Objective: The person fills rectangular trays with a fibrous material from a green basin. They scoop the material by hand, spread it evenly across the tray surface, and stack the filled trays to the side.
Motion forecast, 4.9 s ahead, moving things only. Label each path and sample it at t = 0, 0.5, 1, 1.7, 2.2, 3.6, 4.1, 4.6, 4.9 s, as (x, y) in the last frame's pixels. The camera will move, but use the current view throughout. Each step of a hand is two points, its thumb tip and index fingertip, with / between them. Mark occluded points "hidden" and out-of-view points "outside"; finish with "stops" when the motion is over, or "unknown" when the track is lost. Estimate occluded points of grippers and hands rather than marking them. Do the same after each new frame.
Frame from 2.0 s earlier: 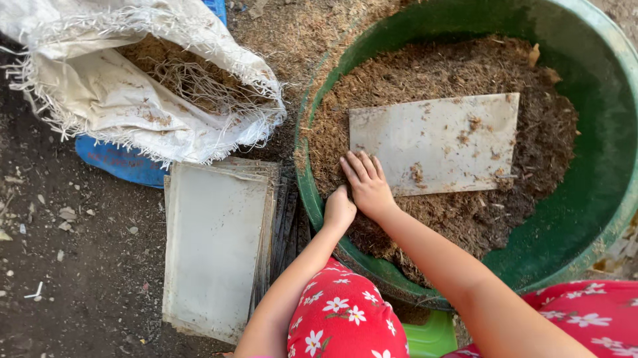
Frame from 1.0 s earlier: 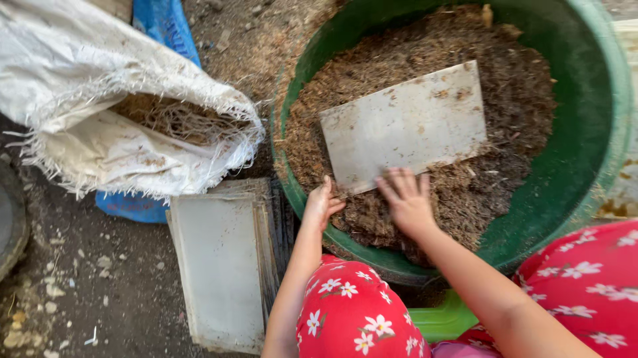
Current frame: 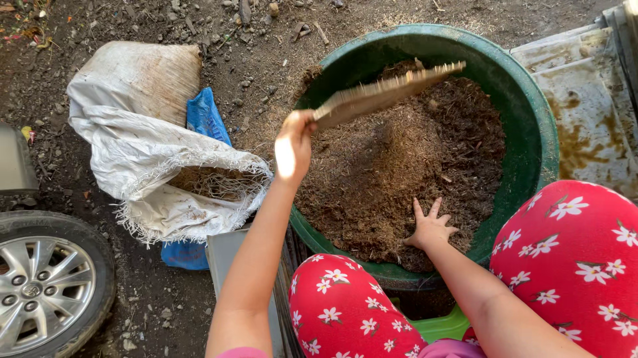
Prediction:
translucent white rectangular tray: (387, 92) (373, 156) (381, 163) (386, 172) (388, 165) (388, 173) (403, 162) (389, 169) (398, 161)
left hand: (308, 125)/(315, 118) (327, 204)/(319, 201) (353, 218)/(346, 205) (359, 228)/(353, 238) (356, 223)/(350, 229) (363, 219)/(357, 227) (361, 224)/(356, 228) (356, 222)/(349, 233) (358, 214)/(356, 219)
right hand: (401, 245)/(416, 198) (417, 242)/(423, 205) (379, 214)/(372, 179) (419, 137)/(423, 119) (354, 207)/(352, 188) (400, 118)/(405, 94) (321, 188)/(311, 165) (419, 155)/(429, 135) (334, 193)/(329, 168)

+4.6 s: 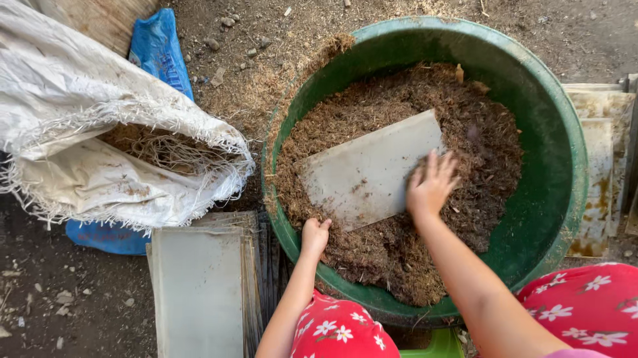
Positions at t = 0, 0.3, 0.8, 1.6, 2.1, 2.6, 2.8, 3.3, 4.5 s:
translucent white rectangular tray: (377, 170) (390, 165) (399, 170) (396, 167) (386, 162) (377, 164) (381, 163) (374, 171) (390, 159)
left hand: (330, 219)/(320, 230) (335, 212)/(330, 216) (337, 217)/(330, 228) (338, 219)/(338, 210) (300, 197)/(330, 203) (332, 220)/(322, 216) (329, 222)/(325, 220) (328, 229)/(314, 222) (335, 216)/(330, 210)
right hand: (418, 166)/(433, 148) (317, 186)/(317, 157) (342, 152)/(322, 127) (328, 211)/(309, 193) (326, 208)/(325, 186) (420, 178)/(441, 162) (330, 218)/(325, 193) (466, 162)/(476, 148) (326, 206)/(332, 178)

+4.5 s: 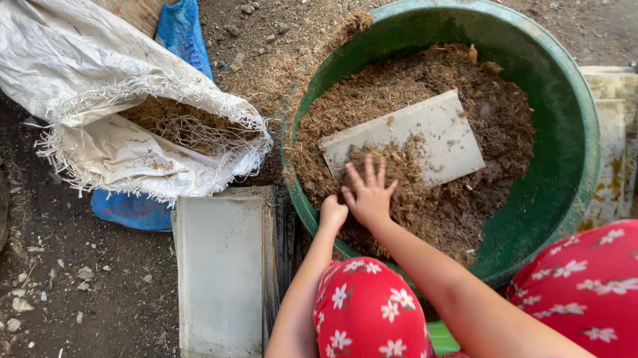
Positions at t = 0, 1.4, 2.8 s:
left hand: (347, 200)/(342, 195) (347, 209)/(331, 210) (372, 123)/(368, 118)
right hand: (340, 187)/(346, 159) (414, 124)/(432, 101) (471, 116)/(470, 98)

